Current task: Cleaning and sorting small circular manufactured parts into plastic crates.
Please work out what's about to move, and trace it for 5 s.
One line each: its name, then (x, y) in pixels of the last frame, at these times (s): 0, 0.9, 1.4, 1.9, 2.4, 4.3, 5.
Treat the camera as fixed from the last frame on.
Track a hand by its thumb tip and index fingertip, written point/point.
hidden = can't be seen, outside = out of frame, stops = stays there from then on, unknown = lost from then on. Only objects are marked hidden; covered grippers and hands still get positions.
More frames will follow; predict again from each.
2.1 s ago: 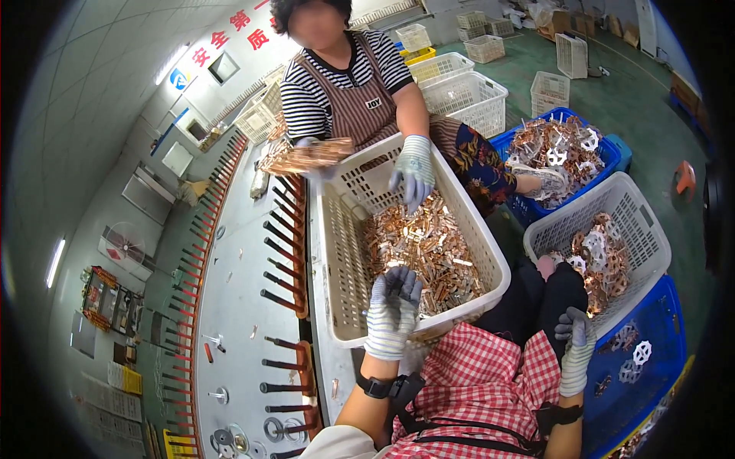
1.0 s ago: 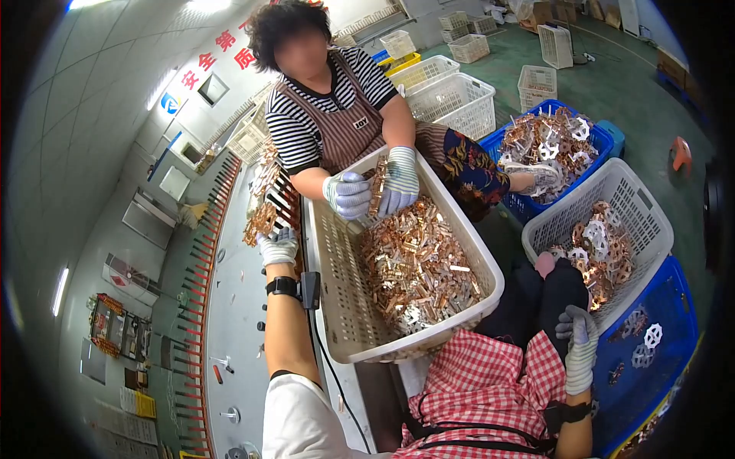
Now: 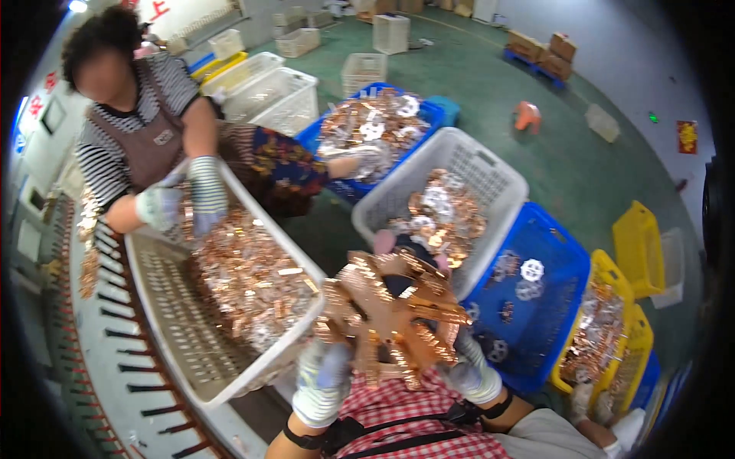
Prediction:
copper-plated wheel-shaped part frame: (390, 316) (459, 334) (470, 317) (561, 242) (483, 224) (444, 242) (385, 238)
left hand: (338, 350)/(340, 338) (423, 306)/(431, 311) (439, 306)/(429, 299) (510, 240)/(505, 237) (444, 229)/(447, 225) (364, 249)/(378, 262) (383, 261)/(385, 269)
right hand: (456, 359)/(437, 315) (452, 352)/(463, 328) (469, 337)/(484, 322) (546, 241)/(532, 234) (477, 252)/(487, 235) (452, 278)/(455, 267) (406, 307)/(409, 282)

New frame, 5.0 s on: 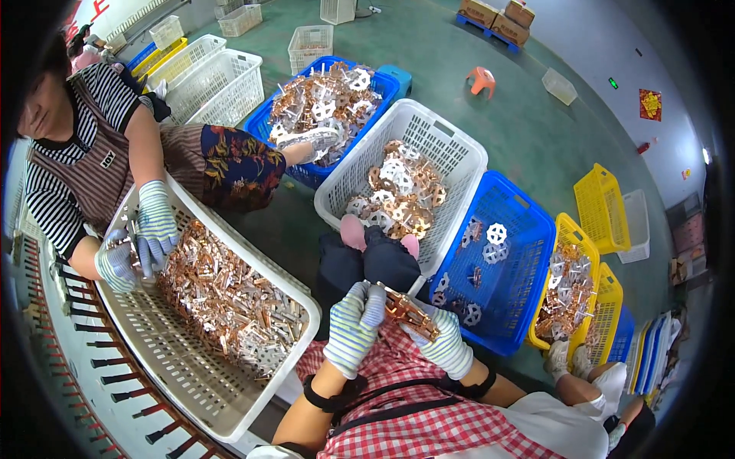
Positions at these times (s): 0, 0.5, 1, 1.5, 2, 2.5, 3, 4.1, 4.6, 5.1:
copper-plated wheel-shaped part frame: (407, 312) (439, 282) (401, 349) (421, 288) (416, 307) (411, 314) (436, 288) (416, 310) (407, 302) (460, 240)
left hand: (378, 290)/(379, 294) (240, 344)/(230, 338) (350, 342)/(348, 306) (390, 305)/(378, 289) (379, 288)/(365, 293) (369, 290)/(357, 291) (376, 299)/(375, 306) (397, 294)/(389, 299) (407, 309)/(396, 300) (344, 343)/(343, 339)
right hand: (404, 324)/(402, 300) (445, 301)/(441, 293) (428, 344)/(408, 338) (439, 306)/(432, 299) (427, 328)/(427, 311) (420, 334)/(422, 314) (442, 301)/(438, 295) (416, 323)/(414, 308) (415, 319)/(413, 304) (476, 247)/(467, 235)

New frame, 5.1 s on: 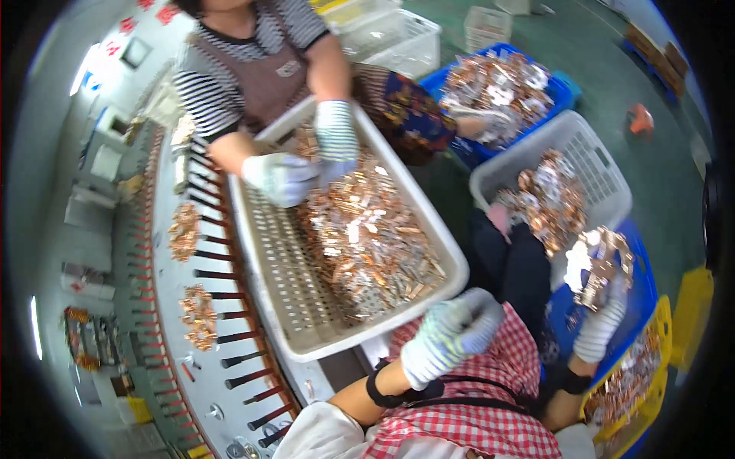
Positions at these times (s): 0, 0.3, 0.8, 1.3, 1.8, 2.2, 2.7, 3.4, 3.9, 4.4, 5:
copper-plated wheel-shaped part frame: (599, 267) (596, 231) hidden hidden hidden hidden hidden hidden hidden hidden hidden
copper-plated wheel-shaped part frame: (184, 231) (184, 231) (187, 280) (518, 228) (576, 273) (599, 286) (599, 289) (598, 293) (568, 303) (567, 300) (578, 303)
left hand: (485, 310)/(483, 307) (299, 250)/(314, 228) (184, 297)/(192, 285) (463, 271)/(473, 269) (516, 267)/(511, 260) (498, 254)/(504, 257) (527, 260)/(530, 262) (534, 258)/(535, 265) (536, 273)/(530, 271) (533, 266)/(532, 283) (530, 274)/(530, 289)
right hand: (610, 280)/(605, 267) (611, 238)/(603, 227) (600, 226)/(593, 210) (525, 305)/(534, 267) (549, 309)/(559, 288) (525, 305)/(532, 280) (549, 304)/(545, 278) (543, 313)/(550, 291) (519, 322)/(526, 302) (523, 319)/(542, 294) (554, 324)/(567, 305)

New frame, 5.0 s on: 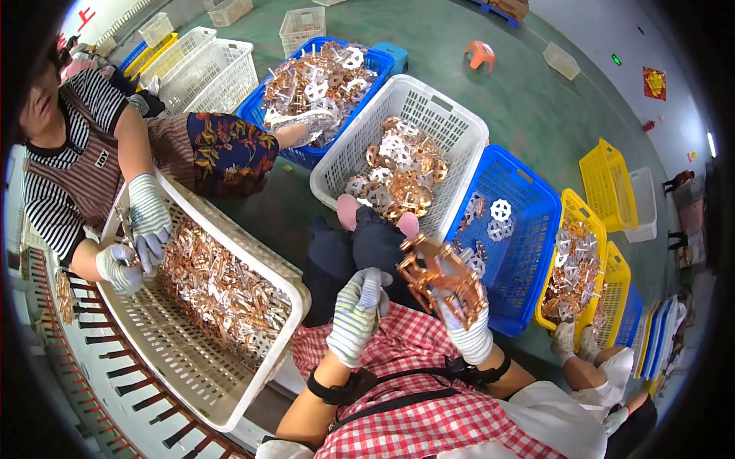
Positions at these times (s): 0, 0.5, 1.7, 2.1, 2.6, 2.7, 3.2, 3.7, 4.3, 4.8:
copper-plated wheel-shaped part frame: (441, 279) (433, 311) (398, 281) (417, 290) (415, 275) (412, 287) (403, 288) (408, 283) (412, 271) (404, 274)
left hand: (376, 271)/(388, 282) (390, 277)/(390, 282) (359, 286)/(349, 269) (375, 265)/(363, 266) (368, 261)/(370, 262) (377, 260)/(372, 260) (370, 260)/(364, 261) (389, 266)/(386, 262) (415, 286)/(412, 282) (421, 287)/(409, 282)
right hand: (439, 298)/(444, 273) (424, 323)/(429, 302) (423, 307)/(417, 262) (420, 304)/(418, 284) (422, 287)/(427, 279) (411, 299)/(416, 290) (407, 293)/(411, 286) (408, 296)/(411, 278) (422, 291)/(422, 273) (419, 300)/(416, 268)

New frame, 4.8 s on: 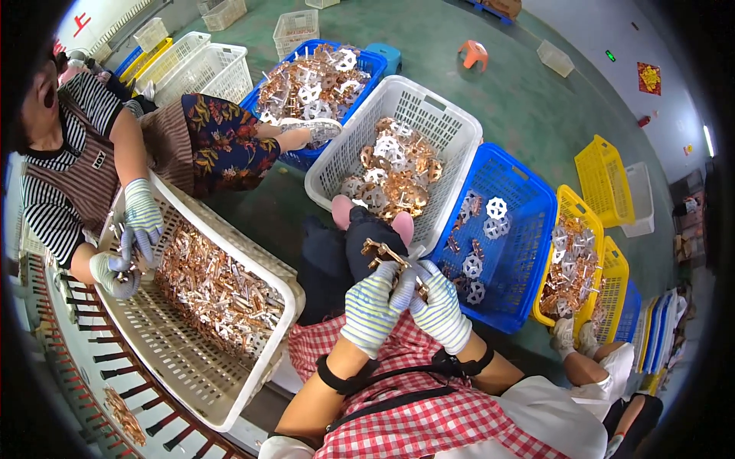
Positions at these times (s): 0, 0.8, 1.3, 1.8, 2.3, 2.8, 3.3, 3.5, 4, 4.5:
copper-plated wheel-shaped part frame: (394, 265) (410, 180) hidden hidden hidden hidden hidden hidden hidden hidden
copper-plated wheel-shaped part frame: hidden hidden hidden (59, 352) (76, 384) (363, 274) (423, 281) (412, 295) (415, 277) (424, 268)
left hand: (411, 277)/(399, 273) (146, 353)/(165, 322) (85, 342)/(97, 318) (81, 342)/(83, 324) (95, 378)/(93, 363) (336, 317)/(338, 308) (369, 268)/(362, 263) (363, 264)/(363, 255) (370, 260)/(362, 260) (369, 277)/(369, 284)
right hand: (410, 291)/(405, 258) (468, 176)/(455, 162) (426, 206)/(413, 191) (442, 228)/(432, 217) (421, 252)/(410, 242) (413, 304)/(392, 265) (427, 305)/(431, 274) (405, 315)/(410, 283) (408, 302)/(417, 278) (423, 287)/(428, 270)

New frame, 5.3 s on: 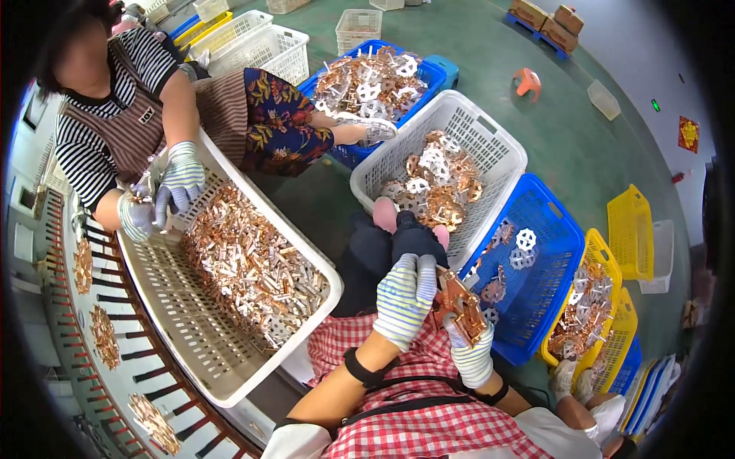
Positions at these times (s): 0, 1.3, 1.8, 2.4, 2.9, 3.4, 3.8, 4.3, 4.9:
copper-plated wheel-shaped part frame: (458, 304) (444, 276) (419, 297) (460, 275) (424, 273) (444, 273) (438, 284) (470, 271) (445, 284)
left hand: (422, 276)/(427, 256) (417, 274)/(424, 281) (438, 291)/(426, 286) (237, 297)/(230, 279) (387, 278)/(392, 267) (403, 265)/(392, 256) (401, 256)/(395, 257) (393, 267)/(407, 278) (417, 294)/(417, 286)
right hand: (444, 320)/(451, 302) (441, 298)/(441, 289) (420, 324)/(421, 305) (467, 291)/(472, 261) (481, 287)/(438, 266) (452, 292)/(453, 273) (432, 304)/(435, 289) (462, 287)/(463, 290) (456, 295)/(453, 283)

